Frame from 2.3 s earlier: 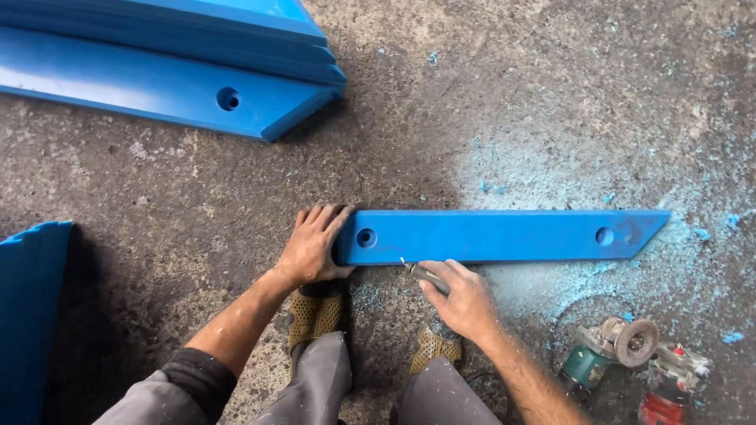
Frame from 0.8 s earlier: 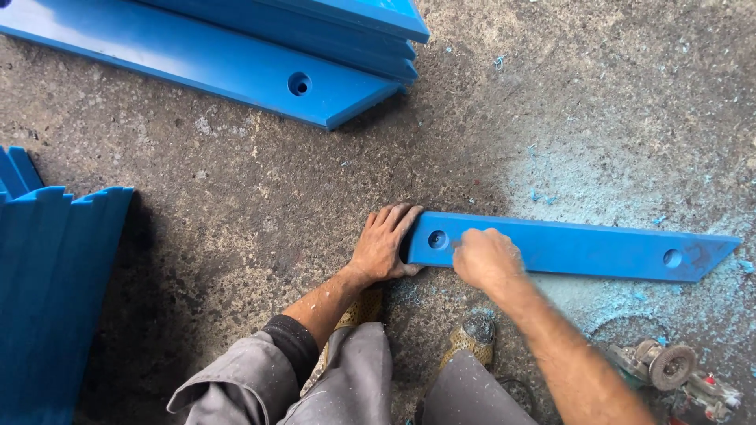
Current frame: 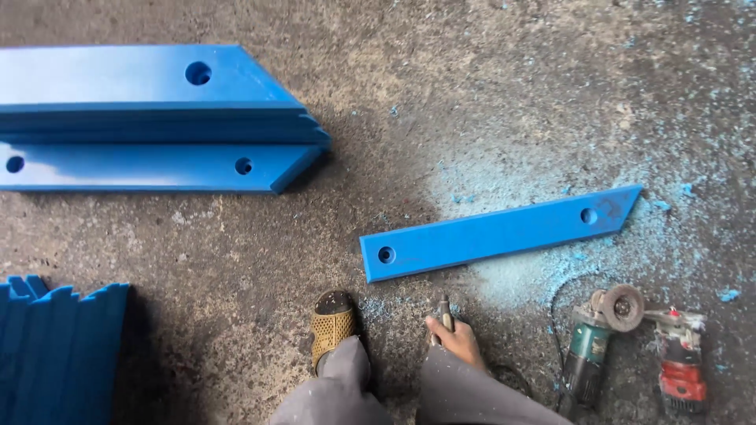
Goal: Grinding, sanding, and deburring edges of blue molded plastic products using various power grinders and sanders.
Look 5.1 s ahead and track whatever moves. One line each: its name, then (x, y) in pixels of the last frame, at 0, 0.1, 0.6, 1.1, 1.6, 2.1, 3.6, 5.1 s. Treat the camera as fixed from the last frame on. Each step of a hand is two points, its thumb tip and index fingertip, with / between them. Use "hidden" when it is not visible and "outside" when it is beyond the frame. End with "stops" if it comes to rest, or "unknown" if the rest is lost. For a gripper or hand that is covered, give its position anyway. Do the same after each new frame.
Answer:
blue plastic plank with two holes and an angled end: (496, 234) (496, 234) (496, 234) (496, 234) (503, 231) (419, 241) (357, 246) (361, 243)
gray-handled deburring knife: (446, 318) (445, 315) (458, 309) (466, 304) (470, 352) stops
green angle grinder: (597, 332) (597, 332) (597, 332) (597, 332) (597, 332) (587, 338) (588, 345) (534, 351)
right hand: (429, 322)/(435, 340) (432, 320)/(436, 338) (445, 313)/(447, 328) (458, 306)/(457, 326) (526, 350)/(546, 349) (558, 343)/(600, 353) (643, 374)/(683, 390) (531, 347)/(562, 343)

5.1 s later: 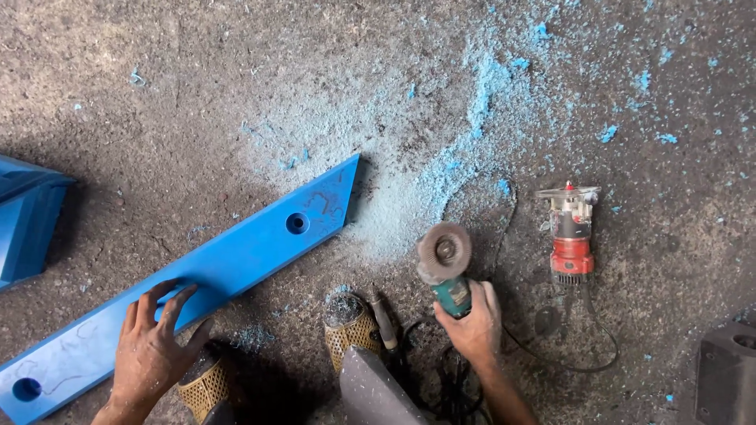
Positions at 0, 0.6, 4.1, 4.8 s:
blue plastic plank with two holes and an angled end: (183, 292) (218, 260) (208, 276) (208, 276)
green angle grinder: (450, 283) (435, 328) stops
red and black trim router: (571, 235) (560, 236) (403, 296) (410, 311)
left hand: (208, 328)/(190, 287) (196, 267)/(204, 257) (438, 307)/(443, 290) unknown
right hand: (436, 302)/(466, 283) (541, 250)/(583, 243) unknown

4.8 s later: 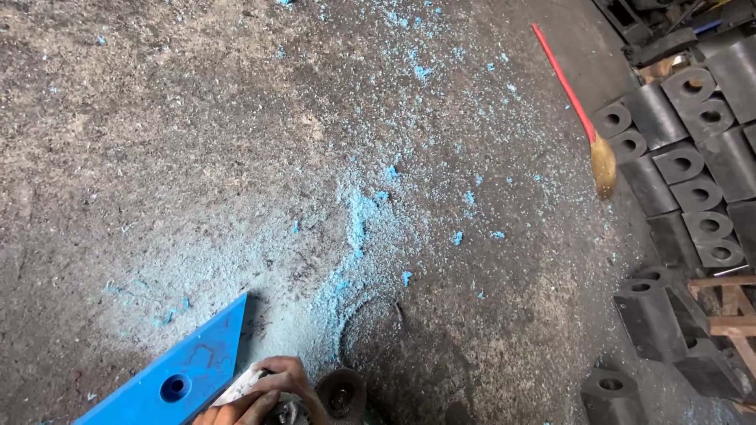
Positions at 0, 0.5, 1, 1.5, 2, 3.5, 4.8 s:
blue plastic plank with two holes and an angled end: (136, 407) outside outside outside outside outside outside

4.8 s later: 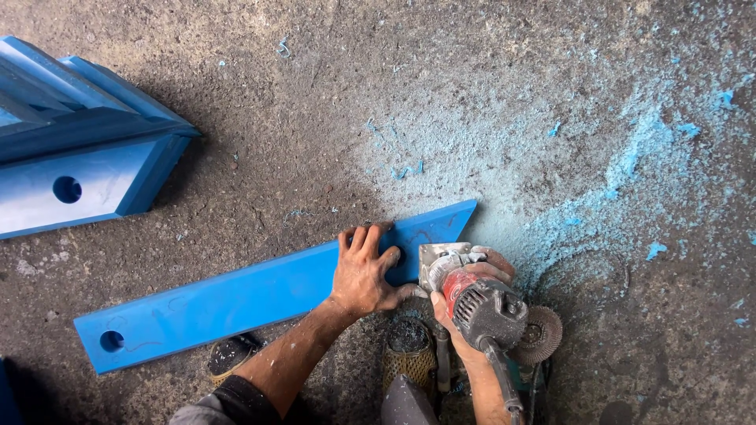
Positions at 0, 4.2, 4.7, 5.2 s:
left hand: (412, 294)/(394, 256) (381, 290)/(380, 236) (386, 287)/(381, 237) (415, 293)/(389, 248)

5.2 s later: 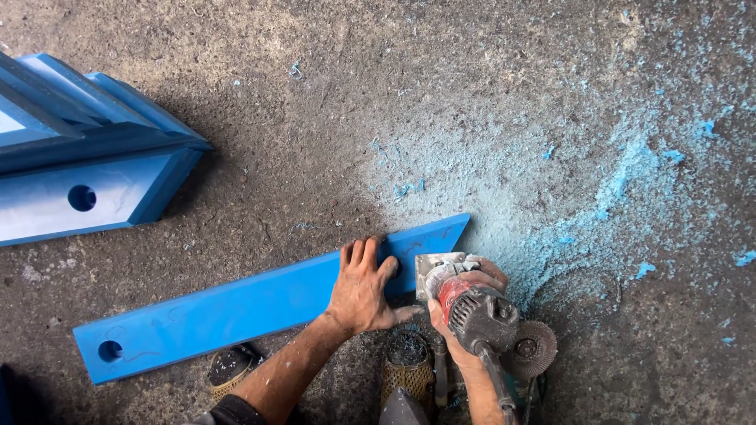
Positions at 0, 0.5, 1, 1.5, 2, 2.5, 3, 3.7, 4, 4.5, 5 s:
red and black trim router: (469, 303) (477, 296) (479, 291) (480, 287) (483, 284) (485, 279) (487, 275) (493, 263) (495, 259) stops
left hand: (415, 311)/(389, 266) (421, 300)/(399, 265) (425, 298)/(402, 238) (426, 296)/(402, 240) (427, 293)/(400, 240) (432, 292)/(399, 244) (431, 285)/(399, 245) (437, 276)/(402, 240) (437, 273)/(403, 237) (439, 269)/(403, 237) (441, 267)/(404, 239)
right hand: (424, 302)/(459, 279) (432, 297)/(471, 271) (434, 295)/(476, 265) (438, 290)/(477, 262) (441, 288)/(483, 258) (443, 285)/(485, 254) (447, 280)/(492, 247) (452, 270)/(501, 236) (453, 267)/(500, 231) (455, 263)/(505, 224) (456, 261)/(507, 223)

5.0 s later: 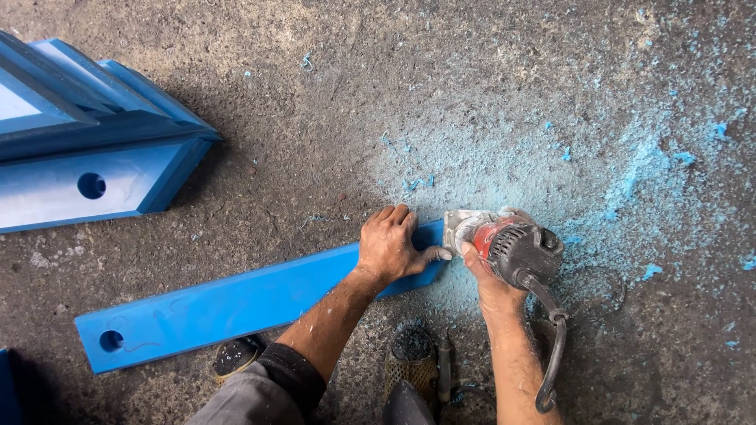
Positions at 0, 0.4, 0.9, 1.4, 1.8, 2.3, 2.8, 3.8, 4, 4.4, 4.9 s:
red and black trim router: (506, 246) (507, 244) (508, 241) (510, 237) (513, 234) (515, 232) (518, 229) (468, 295) (489, 264) (505, 230) (508, 209)
left hand: (447, 258)/(410, 231) (449, 258)/(411, 233) (447, 255)/(411, 233) (448, 254)/(411, 232) (449, 251)/(413, 231) (449, 248)/(414, 230) (453, 246)/(415, 229) (383, 306)/(368, 235) (383, 304)/(367, 238) (385, 303)/(369, 234) (386, 300)/(369, 228)
right hand: (463, 252)/(514, 215) (465, 249)/(513, 214) (467, 245)/(514, 209) (469, 245)/(507, 217) (472, 241)/(510, 214) (474, 236)/(513, 208) (477, 232)/(519, 203) (423, 293)/(459, 265) (444, 267)/(491, 234) (464, 238)/(508, 207) (466, 218)/(509, 181)

